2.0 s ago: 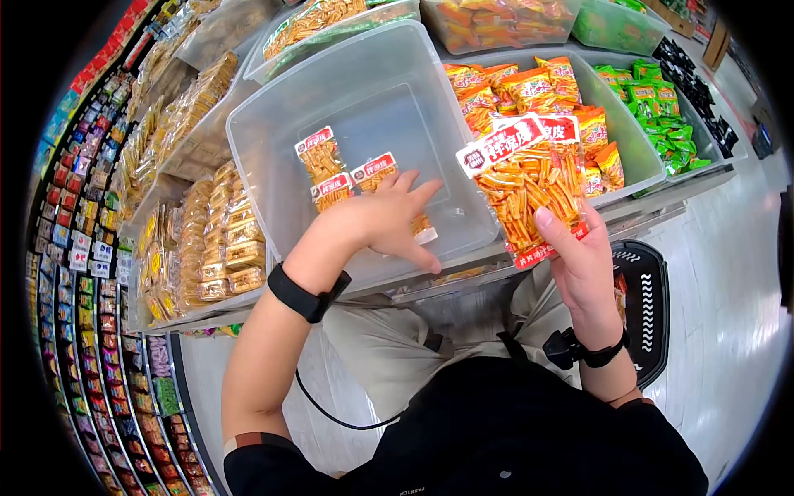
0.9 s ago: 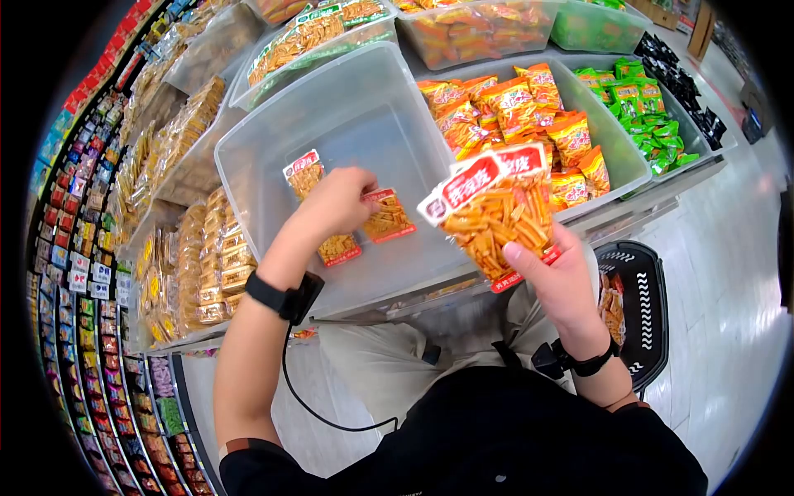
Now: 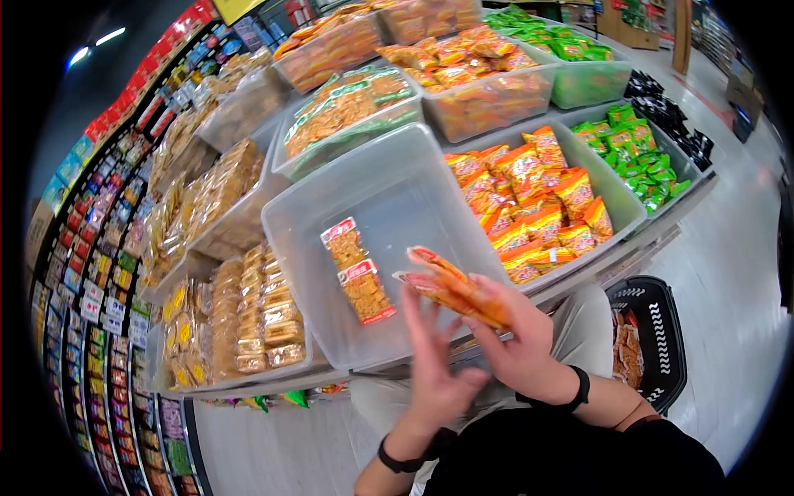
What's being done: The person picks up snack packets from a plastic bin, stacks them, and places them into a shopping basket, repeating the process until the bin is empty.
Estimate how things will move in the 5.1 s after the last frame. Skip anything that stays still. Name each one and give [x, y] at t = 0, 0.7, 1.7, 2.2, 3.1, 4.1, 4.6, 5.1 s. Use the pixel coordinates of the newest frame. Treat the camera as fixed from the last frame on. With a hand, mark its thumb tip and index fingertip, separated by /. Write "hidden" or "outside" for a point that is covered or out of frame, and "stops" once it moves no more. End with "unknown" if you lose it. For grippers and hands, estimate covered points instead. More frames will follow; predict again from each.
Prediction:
stack of red-and-white snack packets: [457, 291] [497, 329] [526, 296] [521, 304] [489, 329] [621, 351] [621, 351] hidden
red-and-white snack packet: [440, 298] [387, 357] hidden hidden hidden hidden hidden hidden
left hand: [468, 357]/[414, 287] [436, 375]/[438, 320] [422, 341]/[448, 306] [439, 335]/[450, 311] [516, 323]/[522, 298] [665, 351]/[658, 348] [614, 328]/[615, 328] [440, 379]/[446, 358]
right hand: [473, 323]/[476, 286] [461, 372]/[476, 304] [525, 313]/[524, 267] [494, 344]/[485, 302] [537, 350]/[530, 298] [652, 388]/[652, 393] [634, 342]/[628, 340] [422, 376]/[411, 342]

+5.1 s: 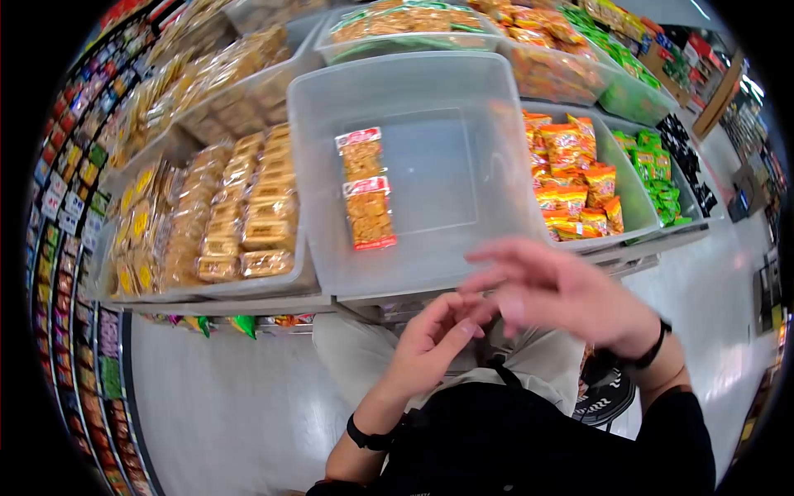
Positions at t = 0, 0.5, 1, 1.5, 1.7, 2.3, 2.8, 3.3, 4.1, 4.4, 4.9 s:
red-and-white snack packet: [361, 155] [360, 160] [372, 204] [405, 194] [436, 230] [488, 286] [531, 282] [503, 286] [583, 287] [581, 301] [529, 240]
red-and-white snack packet: hidden hidden hidden hidden hidden [470, 260] [489, 272] [622, 269] hidden hidden hidden
left hand: [473, 322]/[481, 299] [399, 294]/[393, 273] [394, 292]/[391, 278] [409, 282]/[363, 248] [461, 275]/[394, 212] [497, 308]/[517, 263] [510, 293]/[531, 281] [528, 290]/[535, 278] [598, 294]/[591, 308] [582, 318]/[571, 319] [393, 193]/[394, 175]
right hand: [503, 303]/[475, 264] [341, 144]/[359, 119] [369, 216]/[368, 193] [411, 173]/[417, 166] [458, 217]/[474, 220] [528, 321]/[517, 248] [551, 306]/[535, 280] [628, 293]/[615, 272] [659, 343]/[664, 337] [608, 326]/[600, 294] [557, 245]/[539, 234]

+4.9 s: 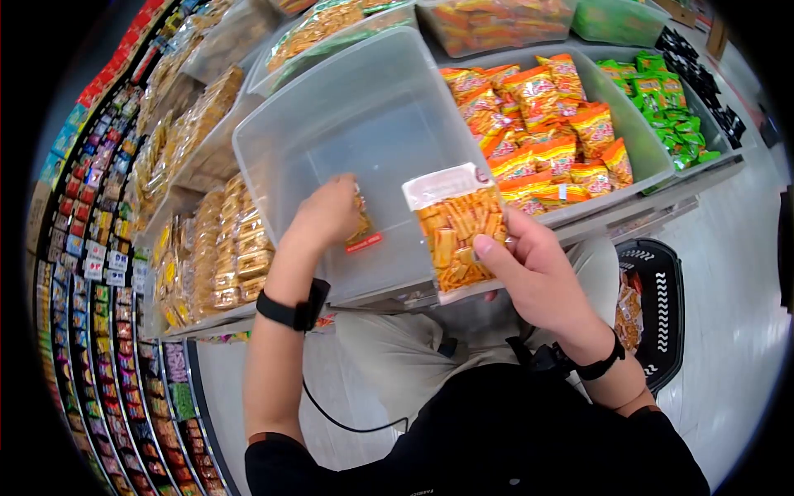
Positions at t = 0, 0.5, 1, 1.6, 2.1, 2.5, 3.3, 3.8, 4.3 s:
red-and-white snack packet: [460, 232] [472, 218] [484, 230] [477, 246] [546, 220] [464, 238] [381, 203] [386, 197] [386, 197]
red-and-white snack packet: [357, 221] [355, 226] [413, 244] [409, 291] [406, 199] [412, 194] [429, 182] stops
large translucent plastic bin: [354, 167] [354, 167] [354, 167] [354, 167] [354, 167] [354, 167] [354, 167] [366, 165] [380, 190]
left hand: [348, 202]/[347, 183] [343, 207]/[347, 189] [358, 262]/[364, 258] [341, 275]/[338, 279] [414, 174]/[417, 168] [441, 209]/[449, 182] [348, 196]/[352, 198] [369, 316]/[363, 275] [332, 309]/[340, 288]
right hand: [481, 238]/[467, 225] [492, 224]/[477, 215] [497, 230]/[484, 206] [497, 246]/[485, 213] [570, 233]/[568, 183] [487, 269]/[474, 219] [484, 269]/[471, 257] [475, 282]/[466, 243] [473, 284]/[457, 266]

